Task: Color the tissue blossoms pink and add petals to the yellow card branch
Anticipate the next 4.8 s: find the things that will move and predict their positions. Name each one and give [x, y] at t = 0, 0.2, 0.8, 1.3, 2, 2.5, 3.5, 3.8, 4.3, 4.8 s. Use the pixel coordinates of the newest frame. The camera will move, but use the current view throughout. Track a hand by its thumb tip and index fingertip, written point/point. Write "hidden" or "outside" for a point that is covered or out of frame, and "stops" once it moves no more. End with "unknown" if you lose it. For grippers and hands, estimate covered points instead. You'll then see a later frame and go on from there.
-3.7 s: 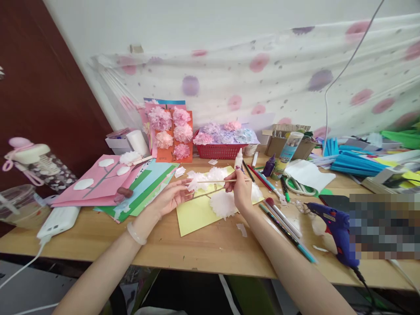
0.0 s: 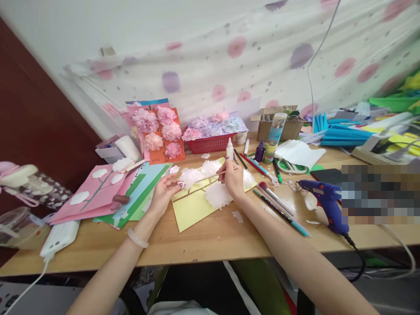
white tissue petal: [182, 184] [188, 183] [193, 181] [192, 181] [192, 181] hidden hidden hidden hidden hidden
white tissue petal: hidden hidden hidden hidden hidden hidden [158, 181] [171, 176] [179, 180] [182, 181]
left hand: [184, 185]/[177, 175] [190, 184]/[181, 171] [191, 183]/[186, 168] [189, 183]/[187, 168] [193, 187]/[186, 168] [195, 197]/[180, 168] [160, 182]/[155, 184] [171, 178]/[170, 175] [180, 186]/[180, 177] [181, 184]/[183, 176]
right hand: [226, 158]/[218, 173] [224, 159]/[217, 175] [222, 158]/[215, 174] [225, 158]/[217, 174] [217, 160]/[212, 178] [211, 164]/[209, 181] [228, 157]/[223, 170] [218, 156]/[216, 171] stops

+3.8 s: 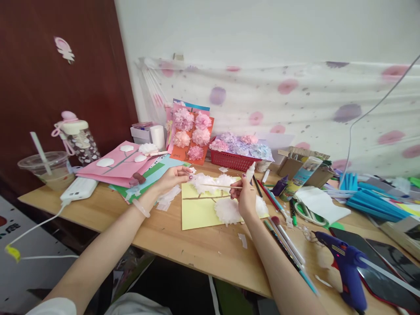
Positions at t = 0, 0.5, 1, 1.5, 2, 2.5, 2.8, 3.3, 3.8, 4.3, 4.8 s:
white tissue petal: [192, 175] [197, 182] [199, 183] [199, 186] [199, 187] [201, 186] [199, 188] [201, 187] [199, 184] [208, 185] [207, 185]
left hand: [192, 177]/[191, 174] [197, 188]/[198, 179] [198, 186]/[201, 180] [199, 190]/[201, 180] [200, 192]/[202, 181] [201, 193]/[203, 182] [201, 193]/[204, 182] [202, 189]/[203, 181] [202, 188]/[199, 179] [206, 191]/[207, 182] [203, 188]/[205, 179]

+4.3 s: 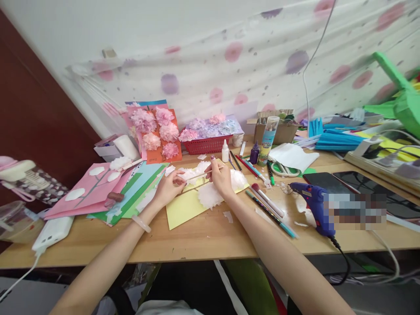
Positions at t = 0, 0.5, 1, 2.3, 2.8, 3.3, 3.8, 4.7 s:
white tissue petal: hidden hidden hidden [163, 172] [178, 173] [177, 171] [162, 174] [181, 181]
left hand: [186, 184]/[185, 175] [183, 182]/[183, 173] [188, 192]/[176, 168] [161, 175]/[162, 174] [179, 171]/[179, 170] [176, 169]/[177, 169] [162, 178]/[167, 171] [183, 186]/[183, 186]

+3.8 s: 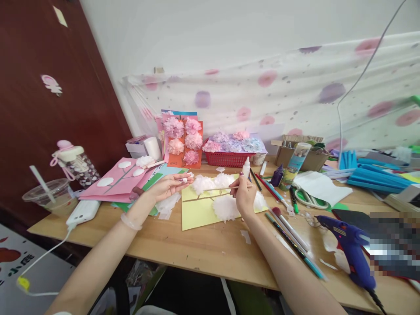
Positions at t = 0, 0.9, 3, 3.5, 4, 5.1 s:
white tissue petal: [186, 179] [202, 189] hidden hidden hidden hidden
white tissue petal: hidden hidden hidden [167, 199] [179, 186] [200, 186]
left hand: [186, 183]/[191, 177] [202, 194]/[201, 194] [169, 179]/[168, 181] [164, 203]/[164, 197] [179, 191]/[178, 180] [201, 190]/[197, 180]
right hand: [241, 174]/[231, 188] [233, 177]/[224, 194] [241, 176]/[231, 191] [241, 176]/[232, 190] [241, 175]/[232, 187] [243, 176]/[235, 187]

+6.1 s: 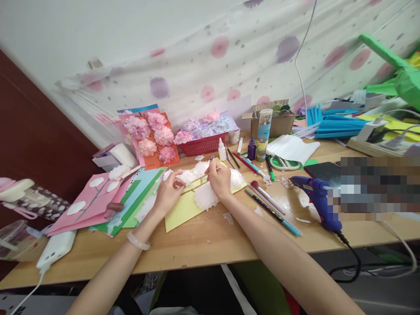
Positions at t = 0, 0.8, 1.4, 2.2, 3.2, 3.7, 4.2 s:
thin wooden stick: [199, 179] [198, 181] [197, 183] [195, 181] [190, 184] [194, 184] [197, 183]
left hand: [183, 186]/[183, 174] [179, 191]/[179, 178] [182, 187]/[185, 176] [182, 189]/[183, 178] [185, 195]/[167, 176] [185, 195]/[171, 176] [173, 185]/[170, 173]
right hand: [212, 158]/[205, 175] [206, 162]/[201, 179] [199, 167]/[198, 185] [201, 166]/[199, 183] [195, 170]/[198, 187] [197, 169]/[199, 186] [203, 165]/[201, 182]

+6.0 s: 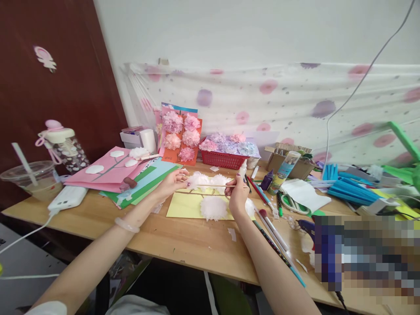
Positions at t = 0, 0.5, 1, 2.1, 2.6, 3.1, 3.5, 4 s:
white tissue petal: [190, 181] [192, 186] [192, 184] [191, 184] [195, 186] [199, 187] stops
left hand: [190, 185]/[189, 175] [194, 186]/[193, 179] [194, 190]/[192, 178] [194, 186]/[190, 177] [196, 188]/[192, 178] [198, 192]/[194, 182] stops
right hand: [238, 173]/[228, 186] [234, 175]/[226, 187] [239, 176]/[229, 185] [236, 174]/[225, 185] [230, 177]/[219, 190] [230, 177]/[220, 190] [226, 178]/[217, 192] [224, 178]/[217, 193]

